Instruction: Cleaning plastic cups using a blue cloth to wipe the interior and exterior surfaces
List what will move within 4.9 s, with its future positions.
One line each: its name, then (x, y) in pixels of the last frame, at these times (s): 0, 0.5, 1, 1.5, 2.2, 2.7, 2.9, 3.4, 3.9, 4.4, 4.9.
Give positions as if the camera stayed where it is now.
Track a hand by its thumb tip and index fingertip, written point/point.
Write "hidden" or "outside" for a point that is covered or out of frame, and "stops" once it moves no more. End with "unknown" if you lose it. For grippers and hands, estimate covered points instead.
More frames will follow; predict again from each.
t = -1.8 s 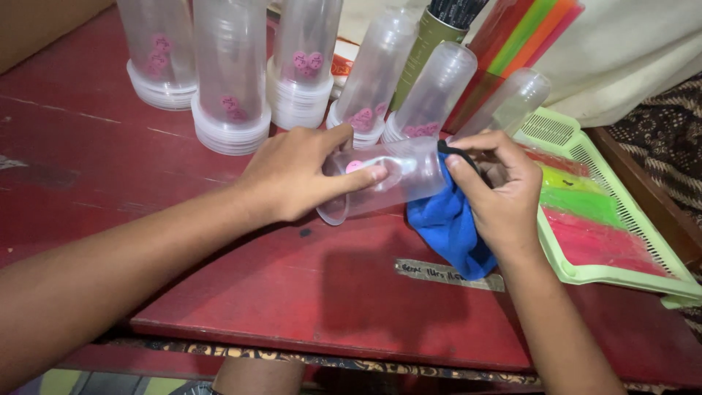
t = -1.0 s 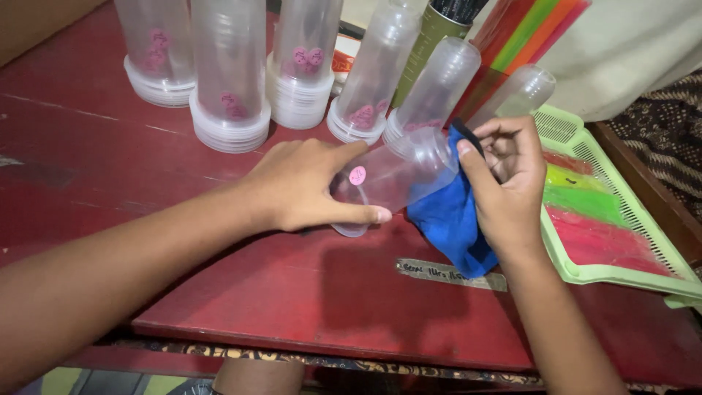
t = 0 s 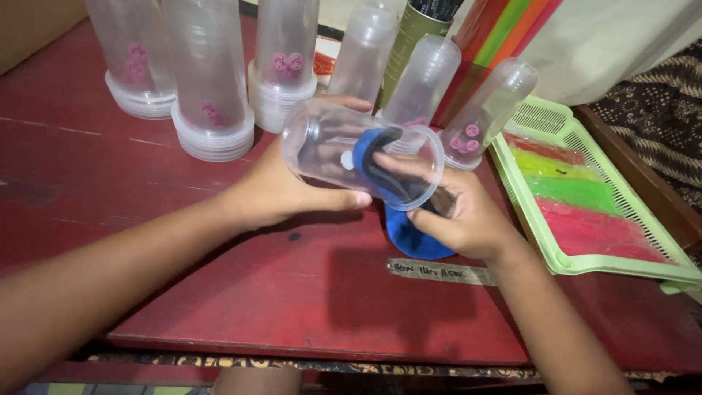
clear plastic cup with pink sticker: (362, 154) (356, 142) (349, 133) (356, 136) (367, 134) (373, 148) (382, 149) (366, 162) (374, 168) (375, 152) (361, 161)
blue cloth with black trim: (408, 214) (409, 202) (427, 182) (390, 172) (405, 165) (381, 158) (388, 161) (394, 179) (394, 174) (401, 161) (365, 167)
left hand: (366, 209)/(363, 110) (362, 177)/(355, 116) (357, 171)/(354, 117) (354, 171)/(331, 73) (356, 160)/(346, 111) (357, 182)/(341, 94) (365, 194)/(357, 121) (348, 193)/(347, 138) (356, 204)/(358, 154) (353, 194)/(348, 134) (346, 162)/(342, 173)
right hand: (400, 211)/(381, 162) (414, 173)/(421, 139) (430, 163)/(439, 141) (421, 186)/(392, 139) (439, 145)/(451, 132) (419, 172)/(403, 159) (423, 159)/(414, 150) (413, 225)/(383, 160) (417, 168)/(435, 137) (440, 146)/(455, 131) (415, 186)/(386, 170)

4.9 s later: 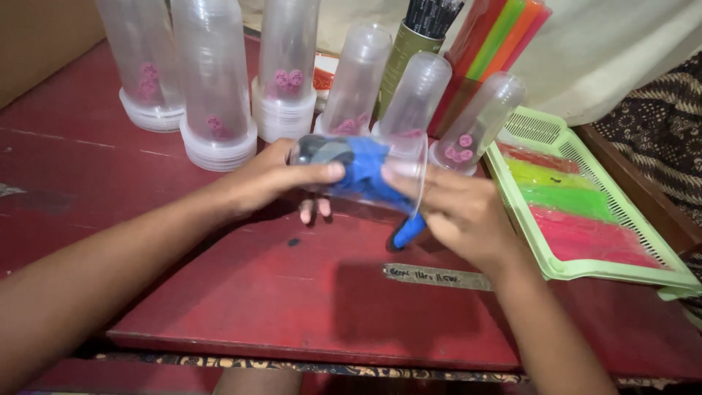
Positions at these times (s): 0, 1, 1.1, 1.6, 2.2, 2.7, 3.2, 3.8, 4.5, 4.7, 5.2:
clear plastic cup with pink sticker: (360, 172) (369, 193) (370, 196) (363, 198) (366, 206) (383, 199) (363, 182) (356, 163) (362, 131) (396, 155) (562, 120)
blue cloth with black trim: (364, 178) (358, 196) (362, 198) (364, 206) (358, 213) (381, 206) (393, 199) (430, 218) (418, 245) stops
left hand: (345, 173)/(342, 183) (349, 222)/(358, 150) (346, 226)/(360, 155) (337, 223)/(361, 151) (343, 237)/(363, 181) (351, 191)/(367, 149) (332, 191)/(354, 130) (337, 196)/(338, 115) (360, 163)/(330, 87) (373, 187)/(355, 101) (374, 230)/(392, 133)
right hand: (412, 195)/(384, 180) (380, 215)/(376, 186) (383, 209)/(377, 177) (373, 212)/(362, 183) (366, 218)/(347, 207) (383, 191)/(368, 168) (444, 209)/(422, 204) (407, 206)/(394, 188) (428, 178)/(436, 155) (388, 205)/(455, 126) (572, 120)/(613, 76)

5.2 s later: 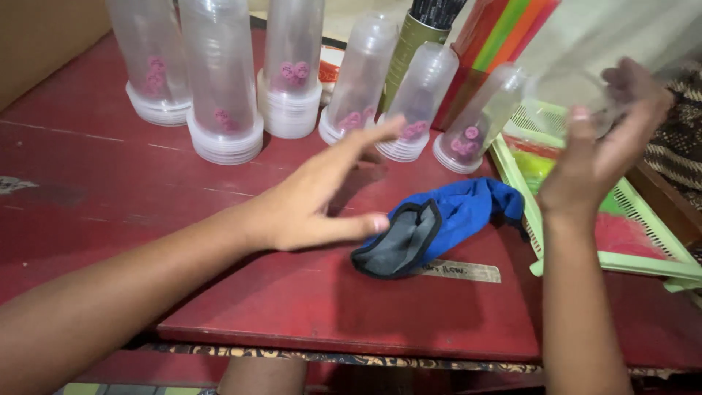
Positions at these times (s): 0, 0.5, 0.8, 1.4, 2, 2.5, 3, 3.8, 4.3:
clear plastic cup with pink sticker: (570, 108) (643, 67) (577, 56) (518, 94) (492, 109) (492, 109) (490, 109) (587, 51) (460, 49)
blue cloth with black trim: (437, 223) (441, 220) (426, 219) (427, 217) (426, 217) (425, 216) (425, 217) (423, 214) (415, 214)
left hand: (383, 219)/(400, 122) (360, 233)/(383, 242) (356, 213)/(347, 217) (354, 222)/(362, 213) (347, 221)/(354, 217) (353, 220)/(369, 209) (351, 219)/(362, 212) stops
right hand: (581, 107)/(622, 62) (611, 85)/(608, 89) (548, 69)/(608, 39) (505, 105)/(538, 71) (485, 118)/(525, 87) (502, 112)/(536, 53) (497, 114)/(519, 69) (618, 65)/(685, 39) (475, 54)/(522, 4)

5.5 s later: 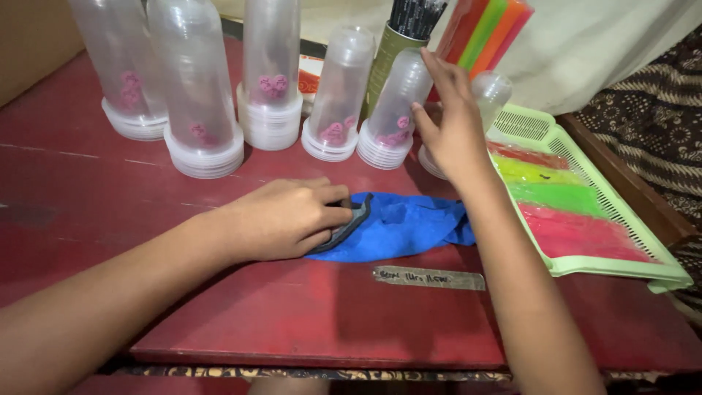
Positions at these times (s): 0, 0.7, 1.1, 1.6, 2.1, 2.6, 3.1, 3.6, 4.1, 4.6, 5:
blue cloth with black trim: (395, 226) (410, 231) (407, 232) (370, 246) stops
stack of clear plastic cups: (195, 88) (195, 88) (195, 88) (195, 88) (195, 88) (191, 87) (276, 170) (326, 170) (332, 173) (336, 169) (280, 153)
clear plastic cup with pink sticker: hidden hidden hidden hidden (189, 74) (192, 66) (300, 173) (347, 170) (360, 172) (364, 166) (429, 130)
left hand: (336, 231)/(343, 223) (325, 236)/(337, 226) (324, 235)/(338, 225) (341, 182)/(331, 160) (226, 70)/outside (227, 60)/outside (341, 229)/(343, 140) (279, 218)/(313, 129) (285, 214)/(294, 137) (279, 212)/(283, 144) (236, 158)/(254, 143)
right hand: (417, 104)/(424, 51) (462, 120)/(512, 71) (464, 131)/(496, 70) (463, 131)/(517, 66) (484, 112)/(514, 65) (444, 116)/(457, 86) (344, 178)/(344, 134) (390, 150)/(368, 156) (382, 164)/(379, 158) (375, 181)/(369, 144) (421, 165)/(430, 101)

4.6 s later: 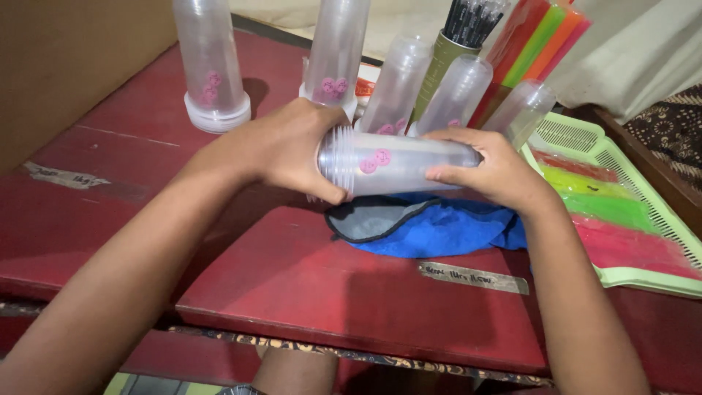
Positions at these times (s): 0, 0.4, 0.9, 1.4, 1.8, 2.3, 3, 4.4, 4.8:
blue cloth with black trim: (426, 225) (426, 225) (426, 225) (426, 225) (426, 225) (426, 225) (426, 225) (459, 216) (459, 215)
stack of clear plastic cups: (393, 163) (346, 146) (322, 89) (282, 97) (285, 91) (271, 86) (267, 80) stops
clear plastic cup with pink sticker: (417, 163) (484, 131) (477, 126) (461, 141) (451, 154) (446, 148) (422, 166) (404, 141) (412, 156)
left hand: (337, 200)/(342, 139) (305, 148)/(316, 137) (276, 150)/(285, 111) (284, 170)/(268, 112) (286, 168)/(255, 114) (291, 171)/(251, 150) (379, 162)/(386, 174) (379, 157)/(378, 151) (389, 164)/(388, 166)
right hand: (427, 178)/(422, 143) (473, 165)/(487, 104) (516, 143)/(501, 100) (499, 149)/(480, 109) (475, 177)/(483, 105) (468, 170)/(484, 97) (442, 163)/(461, 116) (445, 189)/(445, 159) (437, 178)/(447, 162)

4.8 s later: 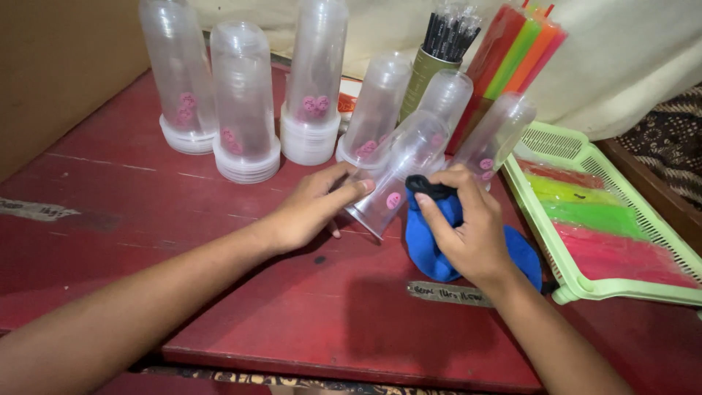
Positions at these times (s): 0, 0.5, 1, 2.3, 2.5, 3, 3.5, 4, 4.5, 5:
clear plastic cup with pink sticker: (397, 173) (394, 169) (380, 148) (389, 146) (387, 143) (380, 137) (353, 149) (359, 155) (367, 160) (365, 154)
left hand: (373, 184)/(373, 184) (381, 246)/(383, 181) (373, 206)/(374, 161) (371, 223)/(361, 148) (363, 218)/(360, 150) (358, 207)/(357, 145) (383, 218)/(365, 130) (364, 196)/(374, 158) (351, 190)/(364, 152) (384, 212)/(361, 145)
right hand: (423, 196)/(433, 179) (409, 204)/(408, 185) (404, 220)/(399, 210) (399, 224)/(393, 226) (405, 226)/(394, 221) (397, 228)/(400, 209) (397, 229)/(399, 222) (391, 228)/(400, 218) (389, 231)/(397, 225) (392, 225)/(401, 219)

